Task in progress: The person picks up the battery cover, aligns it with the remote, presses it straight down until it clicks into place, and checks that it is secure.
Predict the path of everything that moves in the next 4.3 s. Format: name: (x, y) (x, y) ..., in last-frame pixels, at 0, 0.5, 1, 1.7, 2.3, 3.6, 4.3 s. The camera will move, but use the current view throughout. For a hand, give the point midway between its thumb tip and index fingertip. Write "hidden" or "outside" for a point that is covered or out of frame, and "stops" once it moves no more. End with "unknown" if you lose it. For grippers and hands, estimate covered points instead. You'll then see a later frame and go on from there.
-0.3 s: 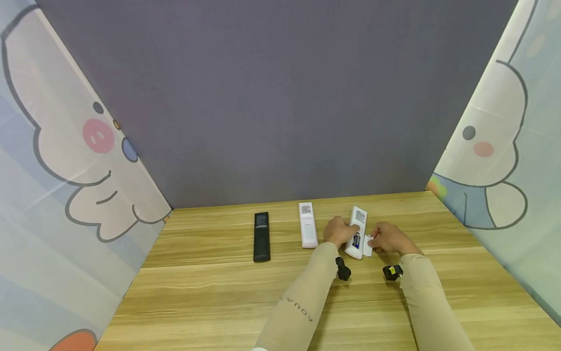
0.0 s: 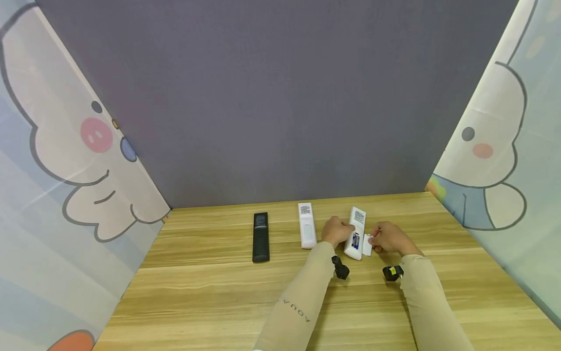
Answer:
large white remote control: (355, 233) (354, 230) (354, 227) (354, 223) stops
white battery cover: (367, 245) (367, 241) (367, 237) (369, 229) (366, 225) (358, 231) (356, 232)
left hand: (355, 232) (354, 227) (352, 224) (353, 220) stops
right hand: (375, 245) (375, 239) (375, 234) (377, 223) (375, 219) (366, 225) (364, 226)

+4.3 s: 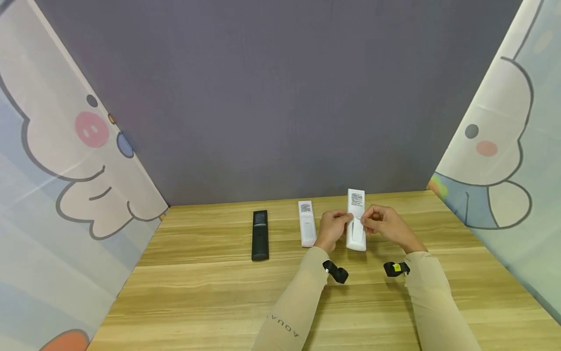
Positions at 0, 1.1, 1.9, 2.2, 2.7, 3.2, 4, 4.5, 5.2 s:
left hand: (356, 216) (356, 215) (358, 217) (358, 217) (358, 217) (357, 218) (354, 222) (353, 229) (354, 238)
right hand: (366, 224) (366, 224) (366, 223) (366, 224) (367, 224) (366, 225) (364, 227) (363, 233) (362, 237)

